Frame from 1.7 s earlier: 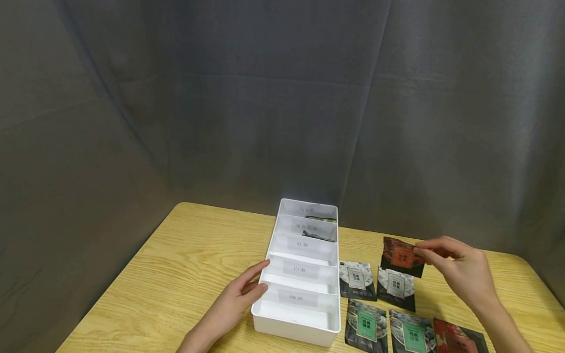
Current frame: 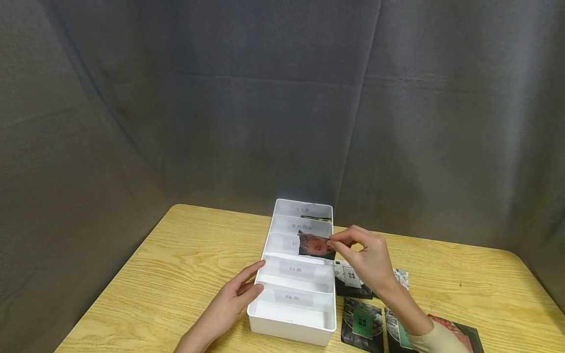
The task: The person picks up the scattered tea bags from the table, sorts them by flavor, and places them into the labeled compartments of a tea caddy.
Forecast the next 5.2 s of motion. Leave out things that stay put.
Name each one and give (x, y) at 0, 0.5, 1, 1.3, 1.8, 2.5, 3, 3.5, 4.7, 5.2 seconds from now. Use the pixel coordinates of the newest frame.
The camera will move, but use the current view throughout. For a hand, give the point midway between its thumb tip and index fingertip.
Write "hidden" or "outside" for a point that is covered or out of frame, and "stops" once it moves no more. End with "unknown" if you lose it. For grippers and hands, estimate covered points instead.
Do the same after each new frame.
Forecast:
red and black tea bag: (316, 246) (310, 254) (311, 258) (311, 262) stops
right hand: (330, 239) (323, 246) (323, 254) (322, 260) (329, 260) (360, 269) (387, 279) (403, 294) (430, 311) (439, 315)

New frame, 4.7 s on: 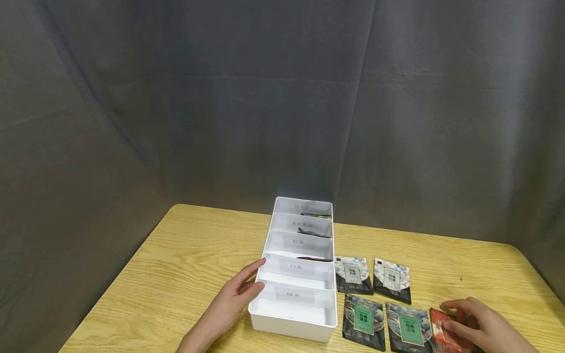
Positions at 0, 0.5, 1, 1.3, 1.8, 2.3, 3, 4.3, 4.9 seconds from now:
red and black tea bag: (451, 333) (450, 329) (455, 335) (455, 335) (457, 329) (463, 311) (473, 295) (405, 252) (380, 239)
right hand: (431, 306) (440, 310) (447, 319) (447, 318) (446, 306) (444, 287) (428, 268) (392, 229) (376, 217)

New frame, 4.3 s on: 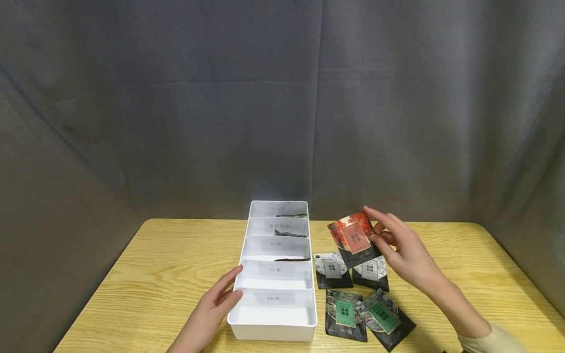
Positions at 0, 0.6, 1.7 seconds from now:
red and black tea bag: (355, 239) (339, 230) (306, 227)
right hand: (365, 221) (349, 211) (321, 224)

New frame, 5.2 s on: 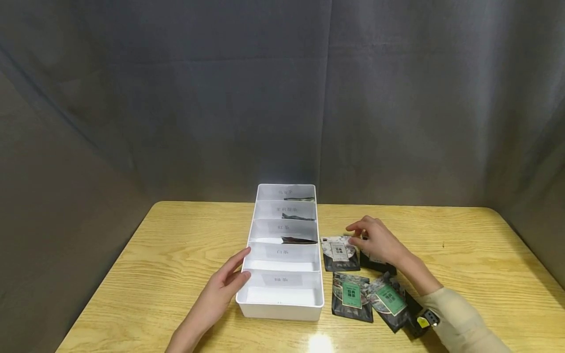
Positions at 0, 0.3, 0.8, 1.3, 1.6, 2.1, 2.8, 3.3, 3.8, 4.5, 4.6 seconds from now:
white and black tea bag: (340, 253) (340, 253) (340, 254) (339, 254) (340, 254) (339, 253) (338, 246) (340, 231) (340, 215) (311, 233) (308, 235)

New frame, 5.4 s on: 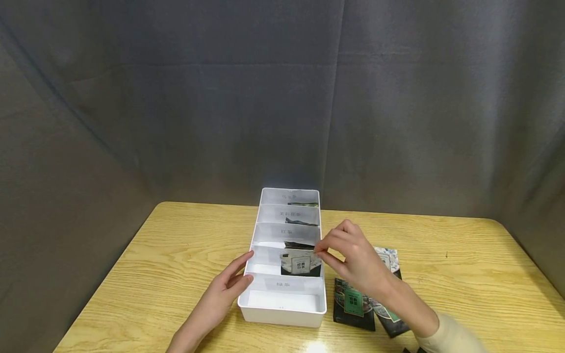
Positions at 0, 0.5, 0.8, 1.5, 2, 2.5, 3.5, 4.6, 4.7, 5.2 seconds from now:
white and black tea bag: (301, 264) (298, 273) stops
white and black tea bag: (388, 260) (388, 260) (388, 260) (388, 260) (388, 260) (388, 260) (382, 265) (378, 253) (377, 252) (362, 244)
right hand: (316, 249) (312, 269) (313, 272) (327, 259) (353, 244) (370, 241) (386, 249) (390, 235) (390, 234) (378, 227)

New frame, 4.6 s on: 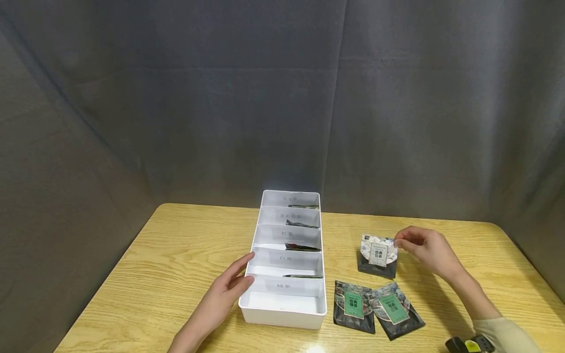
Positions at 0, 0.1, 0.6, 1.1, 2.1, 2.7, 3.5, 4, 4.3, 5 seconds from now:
white and black tea bag: (378, 255) (377, 253) (362, 246) (341, 244) (301, 262) (302, 270) (302, 265) stops
right hand: (390, 238) (390, 237) (378, 229) (360, 228) (319, 247) (320, 264) (346, 263) (316, 251) (308, 253) (305, 254)

